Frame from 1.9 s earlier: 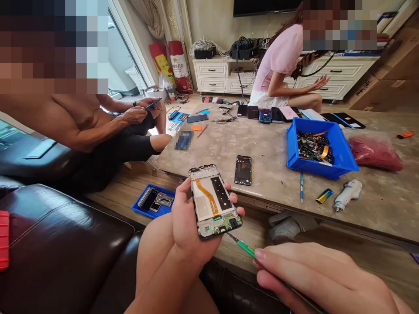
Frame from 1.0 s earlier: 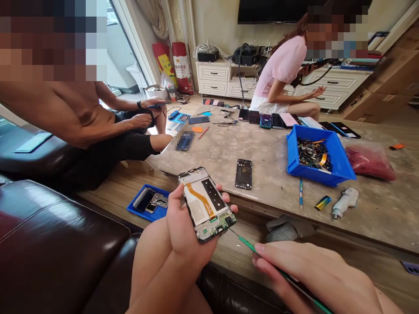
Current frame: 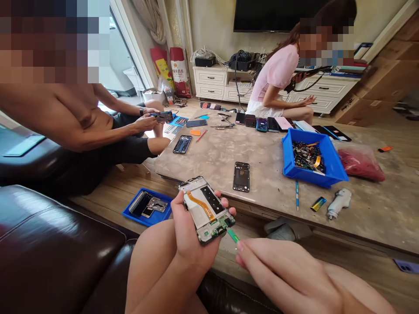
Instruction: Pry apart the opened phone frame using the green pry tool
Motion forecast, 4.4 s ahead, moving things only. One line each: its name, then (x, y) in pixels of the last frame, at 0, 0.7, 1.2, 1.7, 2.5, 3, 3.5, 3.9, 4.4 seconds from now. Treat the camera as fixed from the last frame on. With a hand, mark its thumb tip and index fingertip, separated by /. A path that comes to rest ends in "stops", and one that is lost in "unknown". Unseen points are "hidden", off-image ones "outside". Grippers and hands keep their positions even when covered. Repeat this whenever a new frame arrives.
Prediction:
opened phone frame with orange flex cable: (206, 209) (216, 215) (209, 203) (212, 205) (220, 218) (222, 217) (213, 216) stops
green pry tool: (259, 264) (302, 291) (362, 145) (351, 157) (374, 283) (354, 284) (334, 266) (308, 241) (336, 266)
small green circuit board: (221, 224) (235, 236) hidden hidden hidden hidden hidden hidden hidden
left hand: (189, 189)/(209, 188) (200, 193)/(228, 200) (196, 186)/(217, 182) (193, 186)/(220, 183) (193, 195)/(232, 193) (197, 196)/(238, 196) (195, 203)/(223, 190) (193, 200)/(230, 197) (189, 203)/(231, 198)
right hand: (265, 274)/(238, 262) (254, 248)/(238, 245) (351, 129)/(347, 135) (330, 139)/(324, 147) (311, 255)/(291, 249) (292, 254)/(280, 251) (284, 242)/(269, 236) (282, 235)/(267, 231) (286, 241)/(271, 238)

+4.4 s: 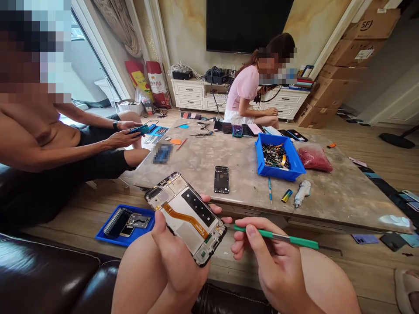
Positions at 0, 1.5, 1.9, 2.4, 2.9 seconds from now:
opened phone frame with orange flex cable: (187, 217) (203, 216) (203, 214) stops
green pry tool: (280, 237) (268, 214) (268, 219) (253, 214) (250, 232)
left hand: (163, 207)/(202, 198) (188, 200)/(219, 201) (183, 198)/(223, 202) (181, 198)/(216, 196) (188, 203)/(218, 200)
right hand: (247, 226)/(236, 226) (250, 217)/(245, 224) (251, 221)/(243, 225) (243, 222)/(232, 214) (230, 227)/(227, 232)

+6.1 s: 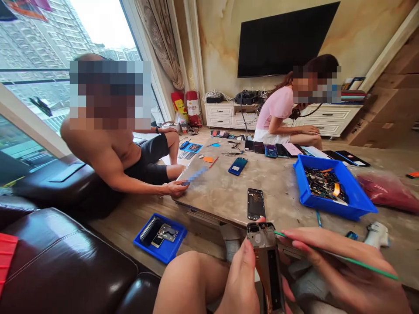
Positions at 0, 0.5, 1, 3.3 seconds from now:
opened phone frame with orange flex cable: (264, 269) (257, 263) (277, 283) (280, 277)
green pry tool: (331, 254) (281, 278) (320, 295) hidden
right hand: (298, 248)/(287, 243) (284, 275)/(268, 250) (293, 265)/(278, 255) unknown

